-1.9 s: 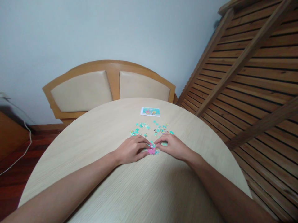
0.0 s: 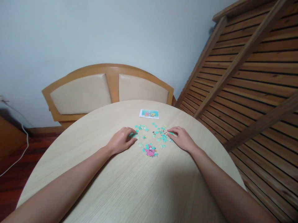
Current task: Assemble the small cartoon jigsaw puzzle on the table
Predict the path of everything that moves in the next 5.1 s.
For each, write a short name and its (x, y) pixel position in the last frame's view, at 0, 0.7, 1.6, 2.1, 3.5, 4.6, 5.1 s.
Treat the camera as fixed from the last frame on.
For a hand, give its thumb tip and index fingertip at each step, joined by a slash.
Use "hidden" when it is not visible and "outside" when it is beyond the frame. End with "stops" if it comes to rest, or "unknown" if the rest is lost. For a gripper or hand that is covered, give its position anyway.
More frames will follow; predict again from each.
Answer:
left hand: (136, 139)/(137, 134) (147, 159)/(154, 157) (136, 138)/(139, 136) (141, 144)/(146, 140) (147, 157)/(148, 155) (148, 160)/(148, 153) (148, 161)/(148, 153)
right hand: (168, 133)/(167, 132) (170, 131)/(168, 131) (168, 132)/(165, 132) (170, 134)/(167, 133) (153, 141)/(150, 142) (151, 142)/(148, 143) (151, 144)/(150, 145)

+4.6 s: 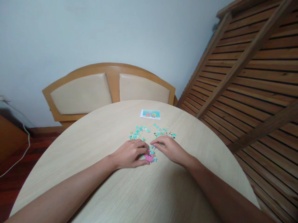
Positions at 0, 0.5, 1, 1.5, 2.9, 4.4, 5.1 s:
left hand: (150, 164)/(149, 156) (150, 165)/(149, 156) (150, 164)/(149, 156) (150, 164)/(150, 156) (138, 141)/(139, 138) (138, 140)/(140, 136) (143, 145)/(147, 144)
right hand: (153, 144)/(149, 145) (153, 146)/(151, 148) (153, 146)/(150, 148) (153, 148)/(151, 149) (163, 146)/(162, 146) (163, 143)/(157, 142) (162, 144)/(157, 141)

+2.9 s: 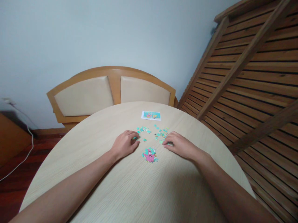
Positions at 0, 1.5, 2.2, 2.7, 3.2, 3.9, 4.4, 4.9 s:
left hand: (139, 142)/(140, 139) (139, 141)/(141, 137) (143, 146)/(148, 145) (144, 146)/(146, 145) (143, 146)/(146, 143) (144, 145)/(145, 143) (143, 146)/(145, 136) (147, 154)/(153, 149)
right hand: (164, 146)/(163, 147) (163, 143)/(158, 142) (163, 144)/(157, 141) (163, 144)/(158, 140) (163, 144)/(157, 140) (157, 147)/(153, 142) (160, 142)/(159, 131) (160, 143)/(157, 132)

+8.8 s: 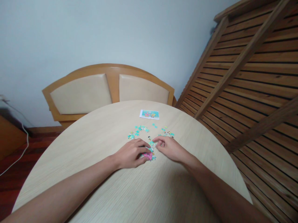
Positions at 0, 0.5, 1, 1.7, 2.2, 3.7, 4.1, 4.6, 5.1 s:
partly assembled pink and teal puzzle section: (149, 155) (149, 155) (149, 155) (149, 155) (149, 155) (149, 155) (147, 157) (147, 161) (147, 161)
left hand: (149, 159)/(153, 155) (149, 160)/(153, 155) (149, 159)/(153, 155) (149, 160)/(153, 155) (145, 151)/(148, 148) (140, 143)/(144, 133) (142, 142)/(143, 139) (143, 142)/(146, 144) (144, 147)/(148, 144)
right hand: (157, 146)/(153, 143) (153, 147)/(153, 146) (156, 148)/(153, 145) (155, 149)/(154, 147) (155, 146)/(153, 144) (151, 143)/(148, 138) (150, 151)/(147, 144) (151, 150)/(145, 143) (154, 149)/(146, 149)

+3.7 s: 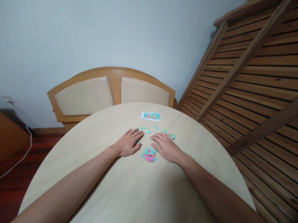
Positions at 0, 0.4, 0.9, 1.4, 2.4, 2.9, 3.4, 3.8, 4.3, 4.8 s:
partly assembled pink and teal puzzle section: (150, 155) (148, 158) (149, 162) (149, 162) (149, 162) (149, 162) (148, 162) (148, 159) (149, 156) (149, 154)
left hand: (142, 144)/(145, 135) (143, 143)/(145, 141) (145, 143)/(148, 145) (146, 148)/(150, 145) (148, 148)/(151, 146) (149, 150)/(150, 149) (149, 149)/(150, 149) (147, 151)/(149, 148) (149, 162)/(149, 155) (135, 140)/(137, 139)
right hand: (152, 144)/(150, 139) (152, 152)/(149, 145) (153, 151)/(147, 144) (155, 151)/(148, 150) (154, 157)/(153, 154) (154, 157)/(151, 152) (154, 157)/(150, 154) (154, 155)/(152, 153) (154, 154)/(152, 151) (153, 156)/(151, 150)

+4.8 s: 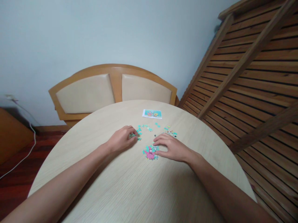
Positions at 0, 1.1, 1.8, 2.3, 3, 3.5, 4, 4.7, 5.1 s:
yellow-green puzzle piece: (132, 135) (132, 135) (132, 135) (132, 135) (147, 151) (148, 153) (150, 156) (154, 159) (154, 158)
left hand: (137, 138)/(138, 137) (133, 132)/(134, 132) (133, 131)/(135, 128) (135, 132)/(137, 127) (149, 154)/(151, 150) (149, 155)/(150, 152) (149, 158)/(151, 154) (155, 162)/(156, 159) (155, 163)/(155, 158)
right hand: (155, 153)/(153, 147) (178, 132)/(175, 132) (168, 135)/(166, 134) (155, 152)/(150, 147) (156, 153)/(151, 149) stops

